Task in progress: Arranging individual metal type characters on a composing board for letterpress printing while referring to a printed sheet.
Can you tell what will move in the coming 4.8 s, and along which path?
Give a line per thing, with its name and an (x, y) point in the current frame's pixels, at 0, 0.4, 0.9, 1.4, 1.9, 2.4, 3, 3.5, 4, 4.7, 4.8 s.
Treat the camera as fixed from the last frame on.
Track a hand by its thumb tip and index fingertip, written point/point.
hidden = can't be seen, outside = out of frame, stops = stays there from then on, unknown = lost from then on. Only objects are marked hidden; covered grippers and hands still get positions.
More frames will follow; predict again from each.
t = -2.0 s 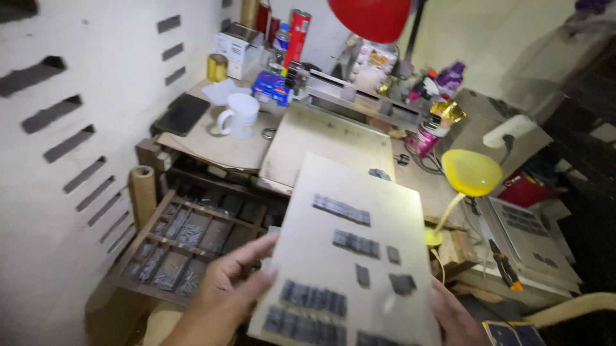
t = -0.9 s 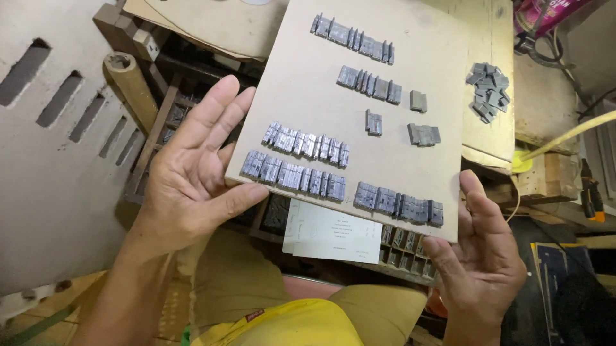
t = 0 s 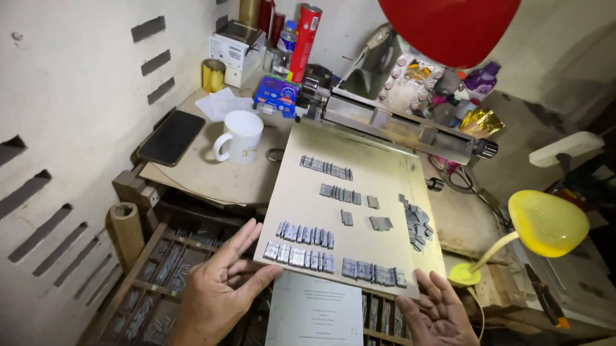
long row of metal type: (326, 168) (329, 162) (329, 162) (326, 157) (332, 148) stops
short row of metal type: (341, 194) (342, 189) (344, 186) (344, 186) (344, 186) (344, 186) (342, 183) (340, 166) stops
small brownish type block: (372, 202) (375, 194) (373, 175) stops
wide grey type block: (380, 223) (381, 217) (382, 214) (382, 214) (382, 214) (382, 214) (382, 214) (382, 214) (382, 214) (384, 199) (384, 197)
left hand: (277, 272)/(252, 219) (282, 264)/(260, 218) (287, 178)/(295, 163) (301, 162)/(313, 133) (314, 145)/(318, 138) (307, 159)/(316, 136) (324, 190)/(339, 159) (325, 168)/(333, 150) (319, 174)/(332, 152) (321, 185)/(332, 166) (330, 195)/(340, 174)
right hand: (399, 300)/(431, 273) (403, 289)/(435, 267) (407, 215)/(403, 205) (350, 180)/(355, 157) (361, 168)/(358, 152) (369, 197)/(375, 204) (365, 204)/(359, 184) (356, 178)/(351, 163) (387, 217)/(388, 216) (374, 210)/(385, 193) (372, 199)/(386, 183)

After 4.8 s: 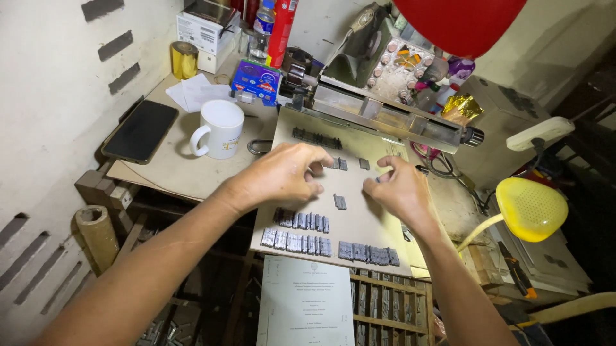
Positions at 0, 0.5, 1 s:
left hand: (322, 192)/(331, 169) (345, 212)/(349, 195) (343, 188)/(351, 198)
right hand: (362, 191)/(374, 174) (384, 168)/(393, 163) (433, 223)/(435, 208)

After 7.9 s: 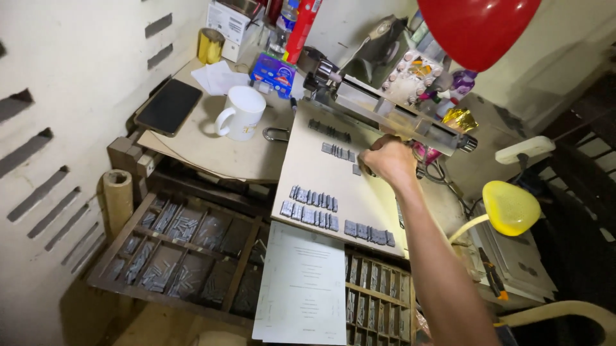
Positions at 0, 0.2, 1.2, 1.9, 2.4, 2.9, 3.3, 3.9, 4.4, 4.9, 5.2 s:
wooden type case drawer: (262, 274) (262, 274) (262, 274) (262, 274) (268, 268) (273, 282) (263, 277) (271, 277) stops
right hand: (369, 163)/(371, 164) (374, 168)/(381, 172) (339, 320)/(347, 303) outside unknown

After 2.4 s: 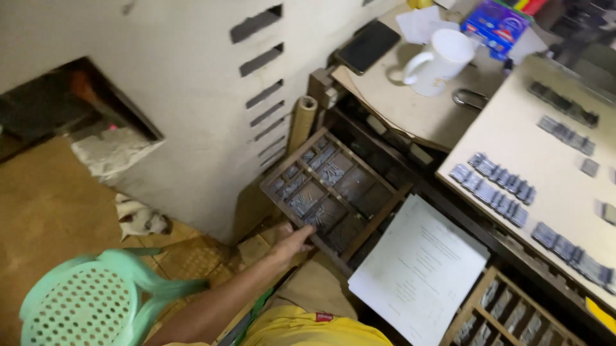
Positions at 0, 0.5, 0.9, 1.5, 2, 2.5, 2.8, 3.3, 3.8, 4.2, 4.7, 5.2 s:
wooden type case drawer: (395, 245) (395, 261) (384, 251) (391, 254) stops
left hand: (316, 229)/(307, 225) (281, 206)/(286, 201) (272, 204)/(275, 199) (377, 289)/(380, 279) (409, 331)/(424, 309) (395, 320)/(396, 316) (386, 318)/(387, 313) (397, 331)/(394, 328) outside outside outside outside

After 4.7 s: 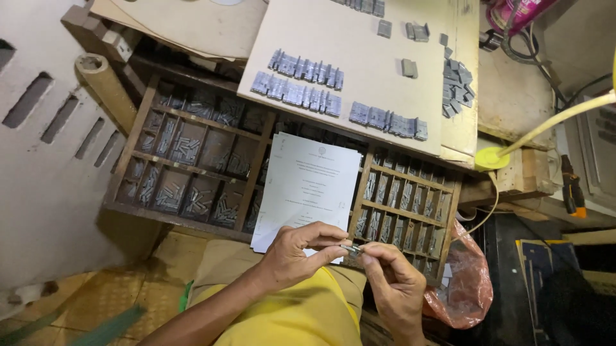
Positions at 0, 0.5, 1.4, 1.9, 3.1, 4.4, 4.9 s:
thin bunch of metal type pieces: (350, 249) (350, 253) (347, 250) hidden (362, 89) stops
left hand: (344, 253)/(348, 237) (341, 257)/(350, 243) (341, 272)/(353, 250) (294, 229)/(297, 205) (253, 207)/(254, 193) (245, 213)/(248, 199) (247, 214)/(249, 201)
right hand: (366, 259)/(363, 251) (354, 262)/(353, 250) (355, 258)/(349, 255) (382, 193)/(377, 192) (378, 75)/(368, 80) (365, 75)/(358, 100) (356, 78)/(358, 94)

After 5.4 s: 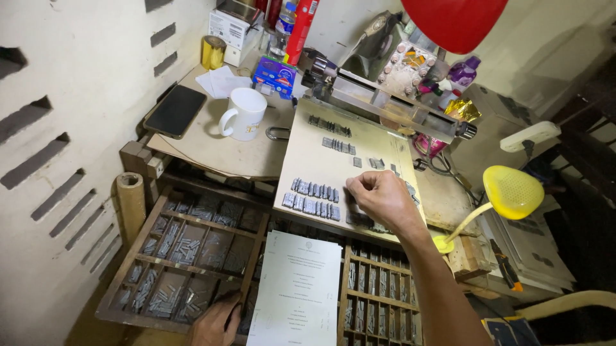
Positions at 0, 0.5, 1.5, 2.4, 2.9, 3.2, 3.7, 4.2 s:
left hand: (238, 310)/(240, 295) (236, 309)/(239, 295) (345, 248)/(349, 220) (351, 252)/(355, 215) (193, 293)/(185, 264) (195, 292)/(182, 267) (191, 297)/(183, 273) (191, 296)/(186, 277)
right hand: (347, 183)/(349, 202) (401, 199)/(396, 192) (388, 236)/(385, 205) (393, 238)/(389, 205) unknown

